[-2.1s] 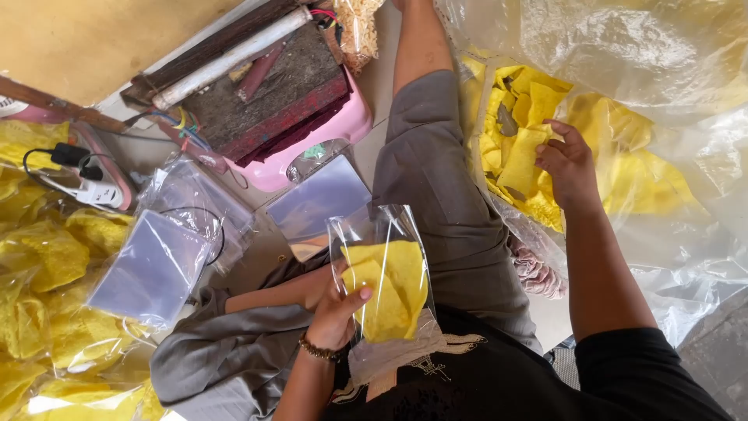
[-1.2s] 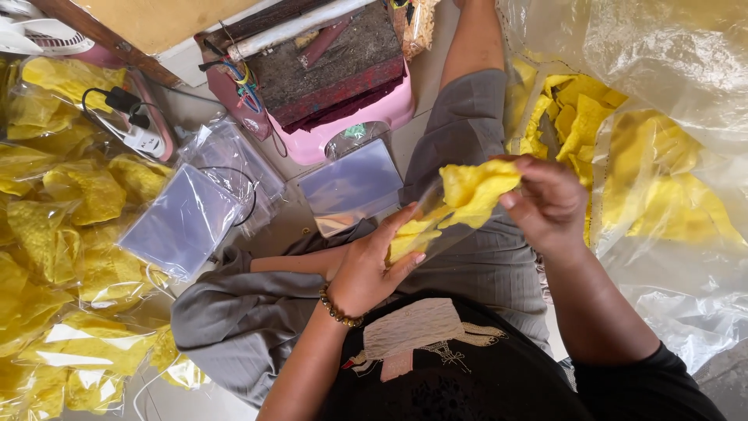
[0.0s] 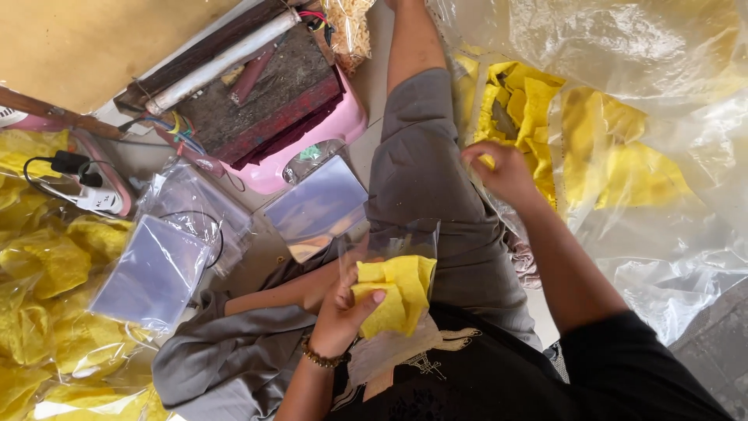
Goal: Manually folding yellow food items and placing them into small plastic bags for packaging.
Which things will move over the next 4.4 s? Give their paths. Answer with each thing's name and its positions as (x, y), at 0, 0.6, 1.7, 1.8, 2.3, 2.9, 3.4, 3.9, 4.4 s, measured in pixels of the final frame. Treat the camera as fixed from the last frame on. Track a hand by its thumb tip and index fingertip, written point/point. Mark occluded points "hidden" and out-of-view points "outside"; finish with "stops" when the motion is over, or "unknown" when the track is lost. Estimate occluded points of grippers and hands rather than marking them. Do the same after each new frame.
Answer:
small clear bag of yellow crackers: (392, 284) (377, 275) (370, 270) (369, 270) (344, 237) (359, 258) (363, 274) (356, 273) (363, 285)
yellow cracker piece: (400, 281) (392, 269) (385, 262) (384, 262) hidden hidden hidden hidden hidden
small yellow cracker piece: hidden hidden hidden hidden (480, 126) (363, 249) (370, 249) hidden hidden
left hand: (384, 294)/(384, 269) (378, 291)/(368, 252) (373, 285)/(363, 258) (372, 285)/(361, 258) (333, 271)/(316, 237) (368, 279)/(343, 234) (380, 287)/(363, 242) (362, 288)/(351, 255) (386, 297)/(367, 243)
right hand: (471, 160)/(462, 156) (507, 168)/(513, 158) (486, 149)/(508, 142) (489, 145)/(504, 136) (494, 133)/(497, 124) (392, 255)/(385, 253) (380, 313)/(387, 290) (385, 248)/(363, 246) (365, 273)/(349, 269)

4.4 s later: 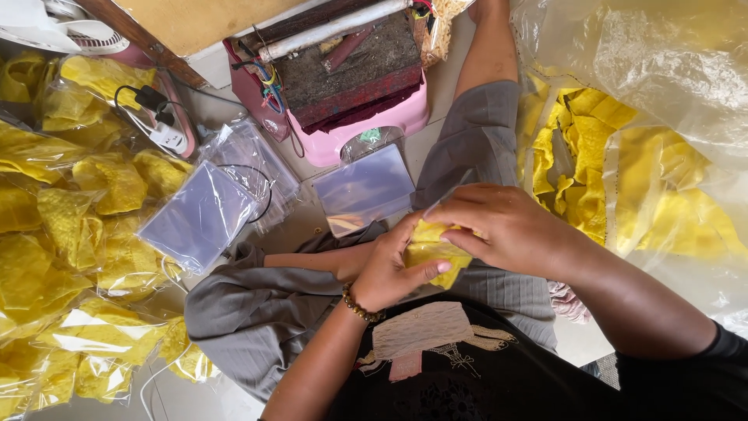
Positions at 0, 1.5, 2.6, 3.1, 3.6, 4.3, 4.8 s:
small clear bag of yellow crackers: (435, 246) (414, 212) (356, 90) (352, 96) (348, 204) (289, 315) hidden
left hand: (450, 264)/(442, 211) (355, 208)/(368, 193) (302, 58)/(303, 62) (293, 59)/(299, 67) (296, 192)/(306, 190) (236, 303)/(241, 313) (57, 261)/(44, 282)
right hand: (444, 232)/(431, 225) (467, 205)/(463, 200) (384, 22)/(383, 24) (390, 30)/(389, 31) (385, 153)/(381, 161) (314, 326)/(310, 290) (445, 218)/(436, 181)

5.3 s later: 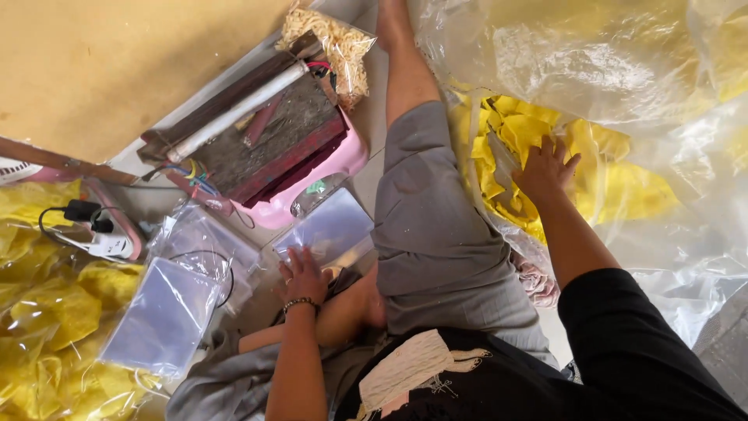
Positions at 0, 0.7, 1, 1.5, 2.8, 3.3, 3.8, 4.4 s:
small clear plastic bag: (327, 230) (303, 281) (315, 299) (330, 332) (363, 281) (406, 285) (421, 287) (418, 316)
flat rectangular yellow cracker: hidden (455, 187) (381, 249) (371, 287) (376, 282) (403, 303) (416, 303) (407, 337)
large curled yellow cracker: hidden hidden hidden hidden hidden hidden (461, 175) (427, 293)
left hand: (330, 269)/(306, 247) (293, 273)/(272, 261) (292, 276)/(291, 266) (307, 297)/(305, 292) (398, 299)/(371, 265) (374, 296)/(384, 254) (394, 316)/(388, 262) (384, 318)/(388, 275)
right hand: (514, 170)/(533, 148) (477, 209)/(469, 184) (413, 269)/(398, 222) (411, 294)/(394, 253) (386, 254)/(388, 256) (513, 143)/(503, 128) (504, 160)/(504, 140) (463, 233)/(454, 221)

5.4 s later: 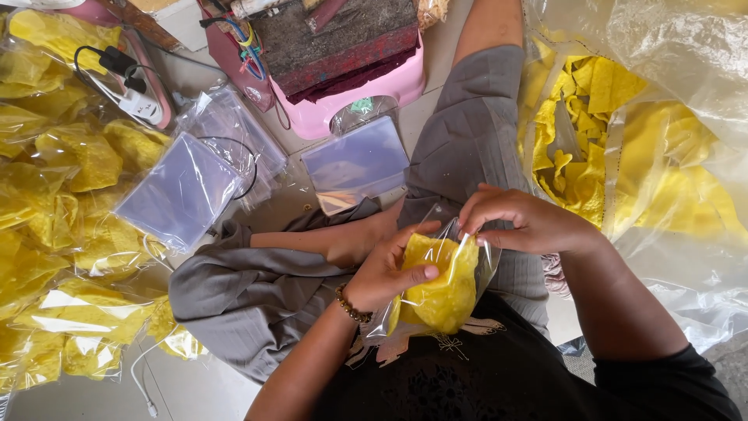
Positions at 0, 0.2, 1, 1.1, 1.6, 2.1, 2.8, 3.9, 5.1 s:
small clear plastic bag: (442, 278) (434, 275) (416, 272) (416, 270) (428, 275) (442, 249) (426, 268) (401, 236) (397, 254)
large curled yellow cracker: (442, 282) (434, 281) (415, 279) (417, 277) (429, 278) (440, 259) (429, 279) (401, 241) (404, 266)
left hand: (436, 274)/(437, 225) (435, 277)/(421, 205) (425, 274)/(395, 195) (427, 270)/(396, 196) (437, 316)/(385, 214) (414, 293)/(416, 239) (417, 282)/(408, 217) (414, 244)/(372, 188) (329, 205)/(333, 210)
right hand: (473, 239)/(463, 236) (465, 239)/(449, 239) (441, 249)/(439, 248) (436, 264)/(436, 240) (440, 241)/(445, 236) (465, 221)/(462, 217) (438, 238)/(433, 235) (433, 208)/(431, 206) (458, 215)/(465, 227)

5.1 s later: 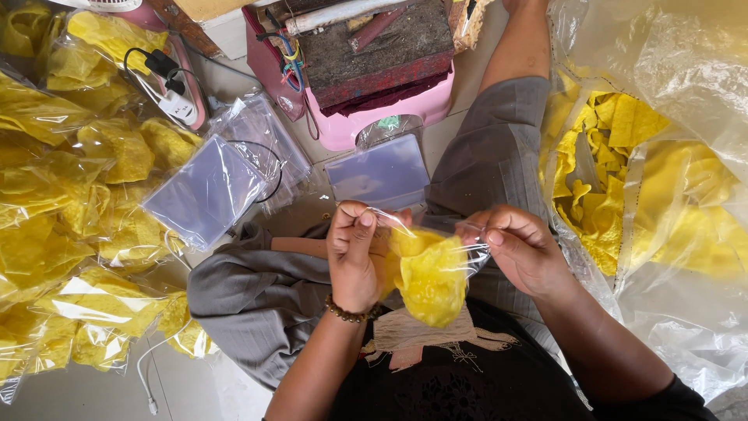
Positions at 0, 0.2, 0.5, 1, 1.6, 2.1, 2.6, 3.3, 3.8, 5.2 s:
small clear plastic bag: (427, 267) (426, 231) (421, 252) (417, 209) (383, 71) (382, 65) (384, 66) (391, 65) (390, 66) (366, 180)
large curled yellow cracker: (432, 278) (433, 236) (425, 258) (426, 216) (386, 78) (385, 71) (387, 72) (394, 71) (393, 72) (366, 182)
left hand: (365, 213)/(367, 218) (376, 214)/(373, 221) (367, 222)/(375, 221) (365, 204)/(372, 197) (328, 39)/(329, 41) (326, 31)/(326, 34) (331, 27)/(330, 33) (341, 31)/(341, 37) (339, 32)/(338, 35) (343, 174)/(345, 178)
right hand: (488, 234)/(493, 246) (491, 233)/(504, 236) (484, 242)/(487, 239) (466, 212)/(464, 212) (420, 3)/(425, 12) outside/(423, 2) outside/(428, 1) outside/(435, 4) outside/(435, 4) (385, 181)/(378, 179)

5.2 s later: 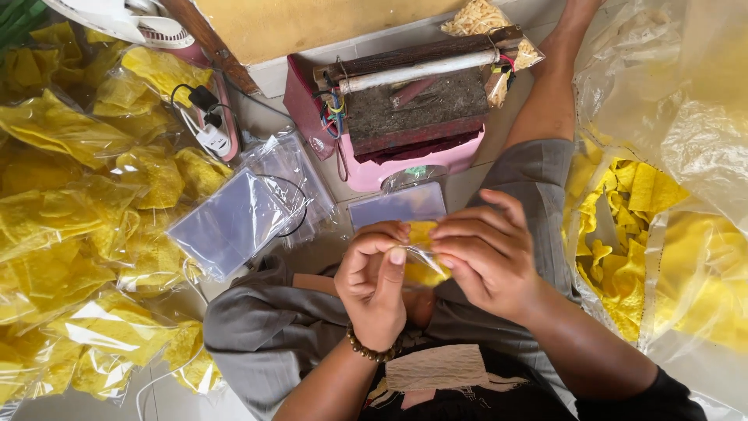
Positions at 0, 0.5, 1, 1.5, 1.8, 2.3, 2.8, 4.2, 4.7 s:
small clear plastic bag: (422, 253) (433, 337) outside (24, 248) hidden hidden hidden hidden hidden
large curled yellow cracker: (422, 255) (449, 345) outside (24, 248) hidden hidden hidden hidden hidden
small clear plastic bag: hidden hidden hidden hidden hidden (401, 215) (405, 235) (461, 305) (449, 305)
rounded yellow cracker: hidden hidden hidden hidden hidden hidden (630, 267) (486, 326) (478, 294)
left hand: (400, 246)/(400, 248) (332, 332)/(338, 324) outside (32, 263)/outside (270, 218)/(254, 194) (382, 242)/(361, 218) (375, 231)/(353, 216) (463, 306)/(472, 295) (463, 322)/(460, 250)
right hand: (442, 256)/(431, 252) (482, 367)/(471, 309) outside (425, 365)/(425, 279) (541, 245)/(551, 216) (723, 246)/outside (633, 269)/(667, 250) (485, 309)/(477, 306) (498, 285)/(482, 272)

